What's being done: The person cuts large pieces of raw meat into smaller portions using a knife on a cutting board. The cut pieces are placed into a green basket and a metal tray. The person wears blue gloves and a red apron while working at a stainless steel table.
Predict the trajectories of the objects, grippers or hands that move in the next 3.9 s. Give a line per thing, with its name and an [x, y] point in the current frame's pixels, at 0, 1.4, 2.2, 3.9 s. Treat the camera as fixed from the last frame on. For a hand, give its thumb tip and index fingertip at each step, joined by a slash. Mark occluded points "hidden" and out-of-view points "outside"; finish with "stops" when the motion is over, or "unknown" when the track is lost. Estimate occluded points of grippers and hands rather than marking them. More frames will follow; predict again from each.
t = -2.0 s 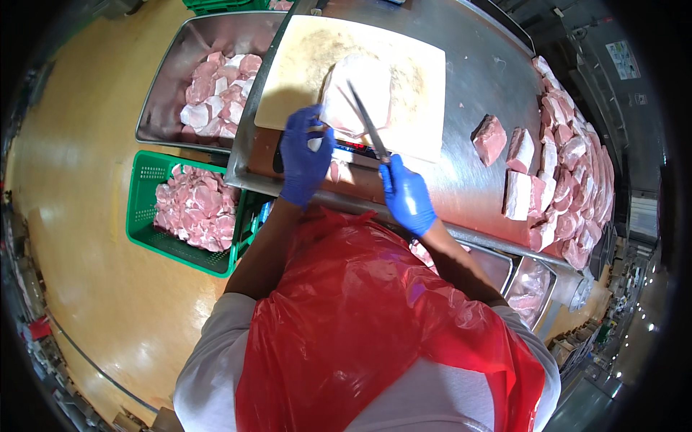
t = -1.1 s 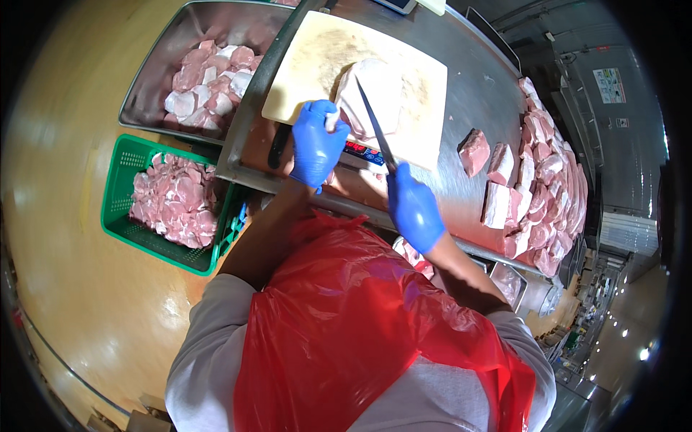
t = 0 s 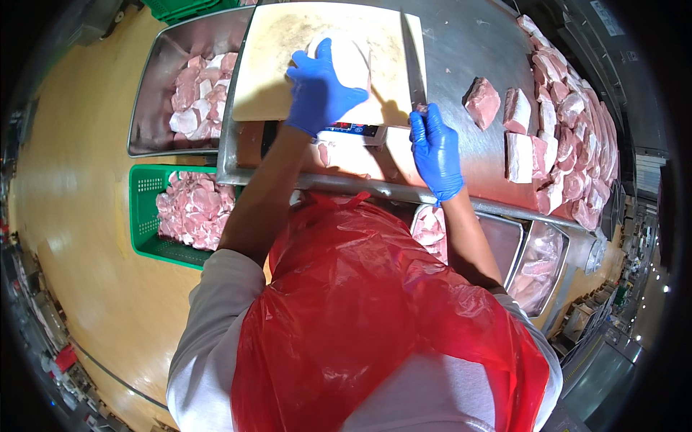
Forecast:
long knife with black handle: [414, 78] [307, 72] [407, 74] [294, 150]
left hand: [358, 86]/[333, 43] [312, 100]/[300, 97] [363, 80]/[324, 39] [165, 147]/[165, 144]
right hand: [414, 116]/[416, 112] [340, 108]/[343, 101] [405, 116]/[410, 110] [346, 183]/[348, 170]

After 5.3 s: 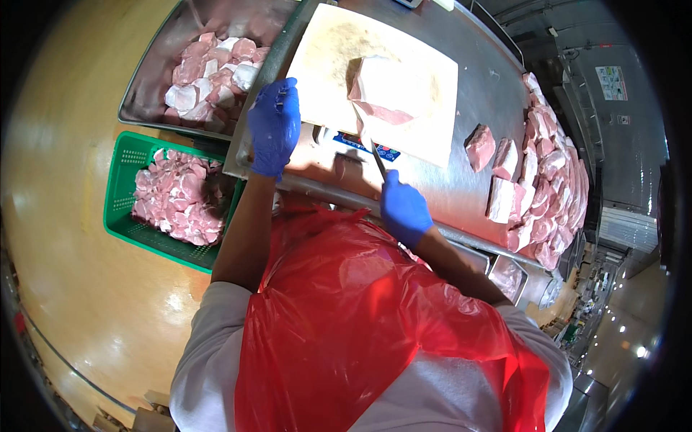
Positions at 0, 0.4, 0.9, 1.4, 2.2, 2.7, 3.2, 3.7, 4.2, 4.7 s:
long knife with black handle: [376, 157] [368, 96] [384, 152] [386, 131] [333, 158] [402, 123] [459, 154] [452, 269] [470, 240] [480, 182]
fat-capped pork chunk: [383, 91] [383, 91] [383, 91] [383, 91] [383, 91] [364, 72] [447, 97] [447, 97] [447, 97] hidden
fat-capped pork chunk: [480, 147] [480, 147] [480, 147] [480, 147] [480, 147] [480, 147] [480, 147] [481, 147] [472, 141] [400, 89]
small pork trimming: hidden [354, 93] [354, 93] [258, 114] hidden hidden hidden hidden hidden hidden
left hand: [291, 88]/[292, 83] [324, 99]/[322, 85] [335, 116]/[325, 96] [256, 118]/[253, 110] [149, 193]/[132, 190] [339, 66]/[339, 57] [432, 66]/[432, 41] [480, 161]/[481, 151] [469, 128]/[476, 135] [318, 103]/[325, 97]
right hand: [386, 190]/[393, 183] [375, 130]/[381, 121] [399, 195]/[406, 187] [392, 168]/[398, 163] [370, 187]/[368, 186] [409, 82]/[398, 74] [448, 182]/[437, 173] [443, 276]/[434, 274] [458, 252]/[453, 249] [471, 194]/[461, 195]

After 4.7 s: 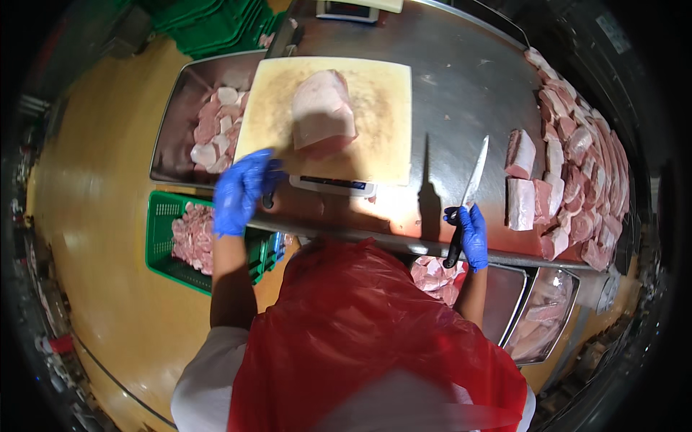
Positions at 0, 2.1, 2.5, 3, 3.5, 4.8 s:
long knife with black handle: [471, 189] [360, 121] [293, 131] [401, 170] [356, 165] [375, 170]
small pork trimming: hidden hidden hidden [304, 158] [291, 172] hidden
left hand: [250, 161]/[262, 152] [291, 164]/[283, 145] [305, 162]/[304, 161] [304, 163]/[297, 152] [282, 178]/[277, 177] [297, 151]/[299, 129]
right hand: [461, 206]/[453, 209] [368, 153]/[373, 159] [323, 164]/[325, 155] [431, 196]/[429, 188] [385, 181]/[377, 168] [398, 200]/[398, 195]

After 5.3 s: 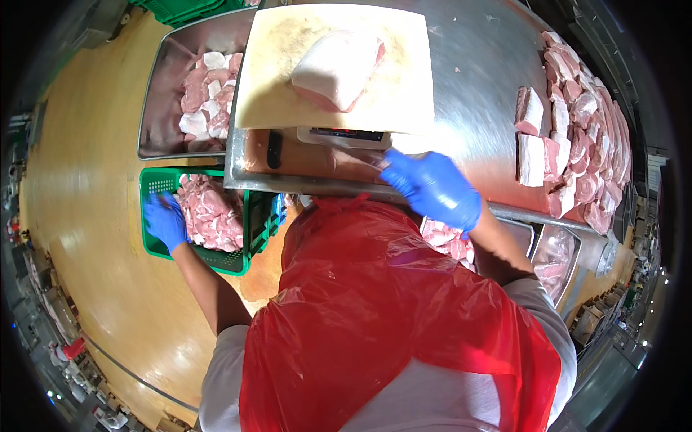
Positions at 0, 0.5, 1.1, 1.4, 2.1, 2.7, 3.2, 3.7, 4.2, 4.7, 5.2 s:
long knife with black handle: [362, 158] [486, 91] [397, 112] [300, 77] [358, 98] [396, 152] [431, 71] [428, 74] [516, 201] [482, 262] [500, 259]
fat-capped pork chunk: [338, 70] [350, 72] [334, 73] [334, 73] [334, 73] [334, 73] [342, 63] [333, 62] [422, 55] stops
long fat-capped pork loin piece: [530, 160] [530, 160] [530, 160] [530, 160] [530, 160] [530, 160] [530, 160] [530, 160] [530, 160] [530, 158] [505, 146]
small pork trimming: hidden hidden hidden hidden [301, 107] [214, 152] hidden hidden hidden hidden hidden
left hand: [172, 193]/[161, 188] [365, 79]/[375, 51] [295, 109]/[297, 90] [296, 101]/[293, 92] [297, 106]/[287, 96] [219, 162]/[213, 159] [346, 85]/[299, 51] [355, 81]/[361, 25] [370, 4]/outside [516, 162]/[541, 171] [507, 150]/[509, 134]
right hand: [390, 172]/[384, 161] [479, 125]/[475, 128] [395, 152]/[401, 144] [325, 121]/[329, 112] [387, 153]/[390, 140] [428, 182]/[431, 172] [430, 110]/[432, 107] [428, 112]/[429, 112] [497, 215]/[495, 214] [468, 271]/[466, 273] [485, 264]/[481, 263]

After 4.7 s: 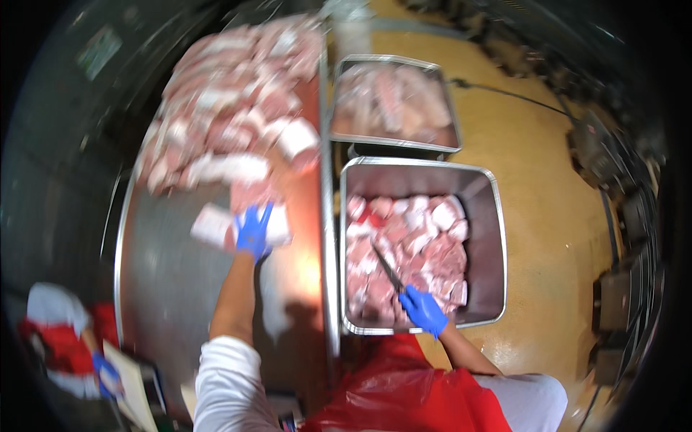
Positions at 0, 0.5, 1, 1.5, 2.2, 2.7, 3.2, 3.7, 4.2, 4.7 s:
long knife with black handle: [391, 275] [385, 249] [276, 274] [209, 395] outside [244, 429] outside [239, 427] outside [274, 428]
long fat-capped pork loin piece: [263, 226] [261, 261] outside outside stops
left hand: [275, 237]/[271, 203] [264, 258]/[249, 248] outside/[205, 428] outside outside outside outside outside outside outside
right hand: [403, 297]/[407, 294] [393, 275]/[393, 275] [299, 292]/[301, 293] [242, 402]/[244, 397] outside [263, 422]/[256, 417] outside [267, 426]/[261, 420] outside [289, 418]/[279, 417]

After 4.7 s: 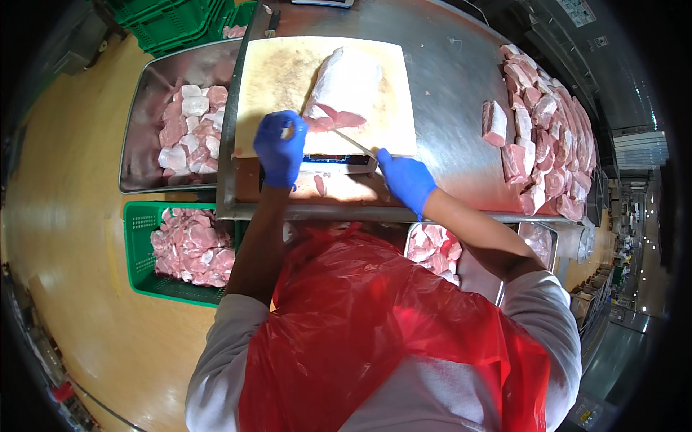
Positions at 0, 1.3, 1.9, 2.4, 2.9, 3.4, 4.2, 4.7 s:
long knife with black handle: [359, 146] [388, 142] [352, 142] [409, 104] [396, 101] [301, 91] [361, 121] [348, 133]
long fat-capped pork loin piece: [346, 87] [346, 87] [346, 87] [346, 87] [337, 91] [327, 97] stops
thin pink pork slice: [317, 124] [305, 131] [275, 144] hidden hidden hidden hidden hidden
left hand: [296, 121]/[293, 117] [297, 147]/[292, 138] [257, 164]/[247, 151] [298, 77]/[301, 61] [317, 67]/[307, 63] [303, 124]/[297, 128] [290, 143]/[281, 132] [279, 147]/[275, 140]
right hand: [387, 171]/[386, 159] [416, 177]/[418, 162] [381, 174]/[383, 163] [389, 132]/[384, 134] [381, 113]/[373, 116] [322, 117]/[327, 113] [399, 144]/[399, 135] [380, 149]/[376, 139]

